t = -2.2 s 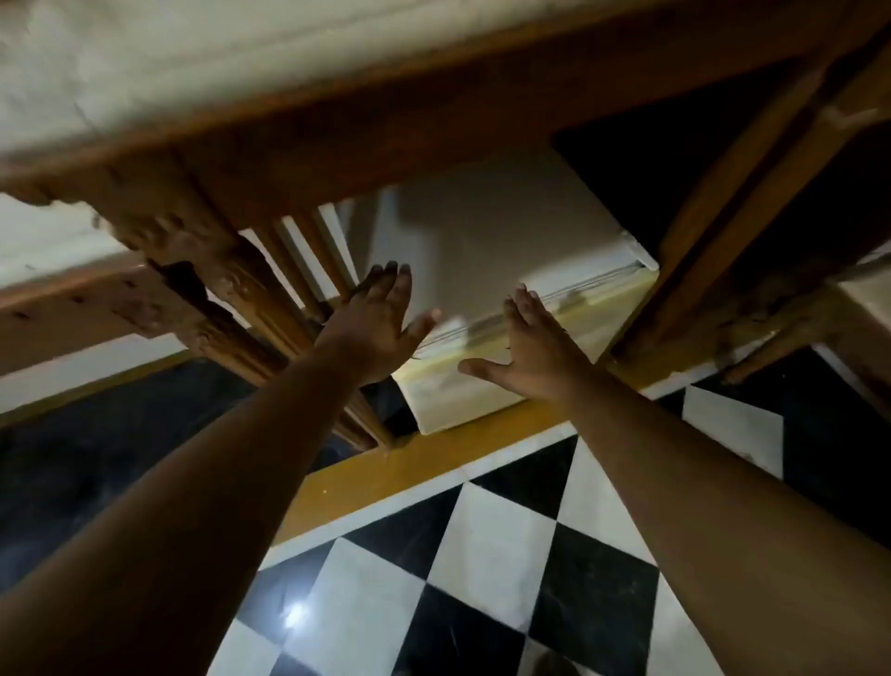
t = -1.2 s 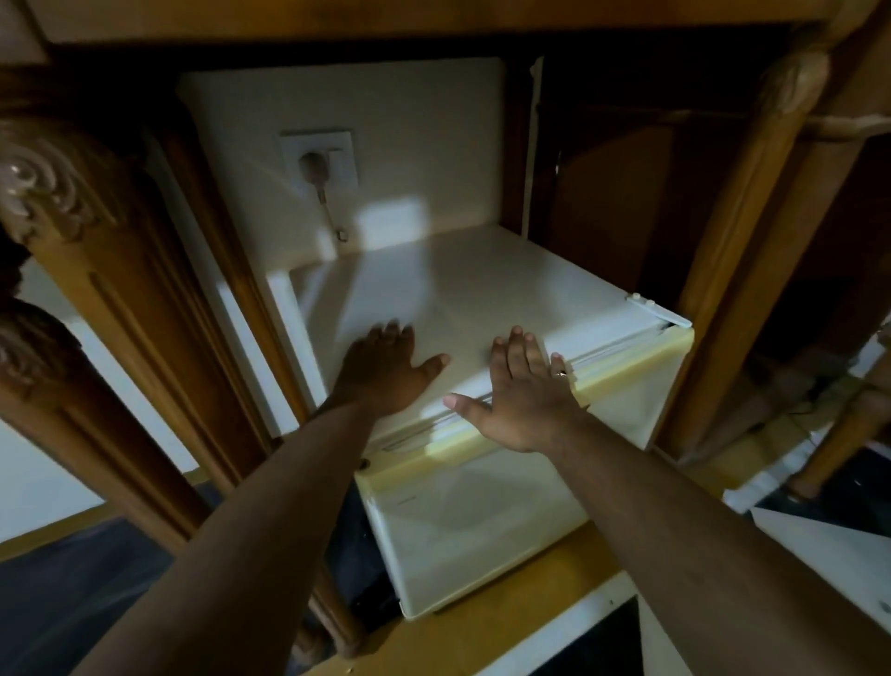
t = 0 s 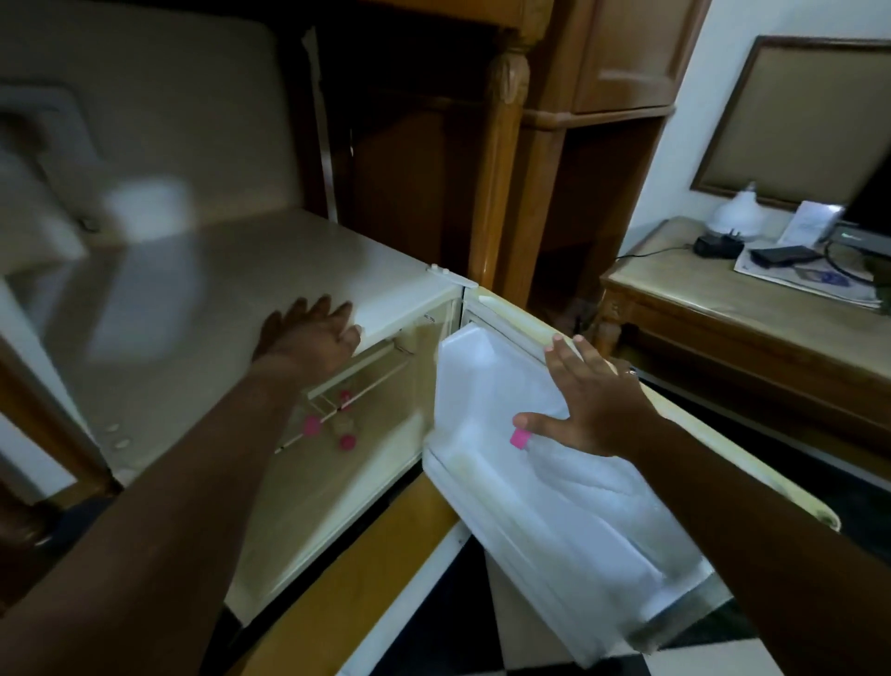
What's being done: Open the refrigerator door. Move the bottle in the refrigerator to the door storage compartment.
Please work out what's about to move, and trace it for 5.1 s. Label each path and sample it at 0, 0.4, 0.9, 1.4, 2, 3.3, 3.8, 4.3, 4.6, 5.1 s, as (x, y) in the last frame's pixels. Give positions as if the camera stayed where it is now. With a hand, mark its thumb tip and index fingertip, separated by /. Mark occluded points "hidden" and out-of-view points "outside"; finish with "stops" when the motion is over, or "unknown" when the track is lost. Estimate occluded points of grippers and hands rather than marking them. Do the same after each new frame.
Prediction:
white mini refrigerator door: (585, 488) (596, 457) (615, 425) stops
clear bottle with pink cap: (568, 471) (568, 471) (596, 428) (496, 365) (459, 427) (476, 425) stops
clear bottle with pink cap: (344, 420) (344, 420) (344, 420) (344, 420) (344, 420) hidden (412, 443) (506, 432) (503, 446) (508, 436)
left hand: (353, 325)/(344, 301) (380, 312)/(359, 290) stops
right hand: (517, 418)/(546, 345) (533, 407)/(558, 348) (568, 428)/(573, 369) (492, 342)/(516, 313) (454, 424)/(469, 400) (343, 432)/(353, 435) (420, 419)/(427, 418) (491, 403)/(501, 386) (505, 422)/(511, 408) (412, 413)/(422, 400)

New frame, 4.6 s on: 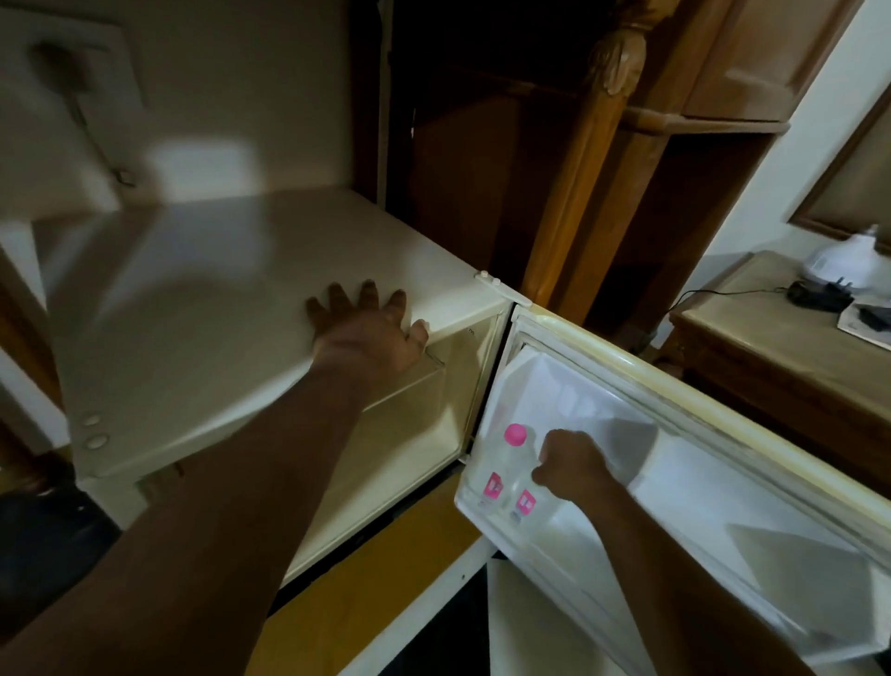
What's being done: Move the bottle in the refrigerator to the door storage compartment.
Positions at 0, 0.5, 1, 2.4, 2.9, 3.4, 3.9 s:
right hand: (539, 468)/(548, 452) (436, 444)/(449, 429) (301, 431)/(304, 416) (574, 493)/(568, 455) (589, 493)/(574, 460) (558, 466)/(566, 429) (557, 464)/(556, 448)

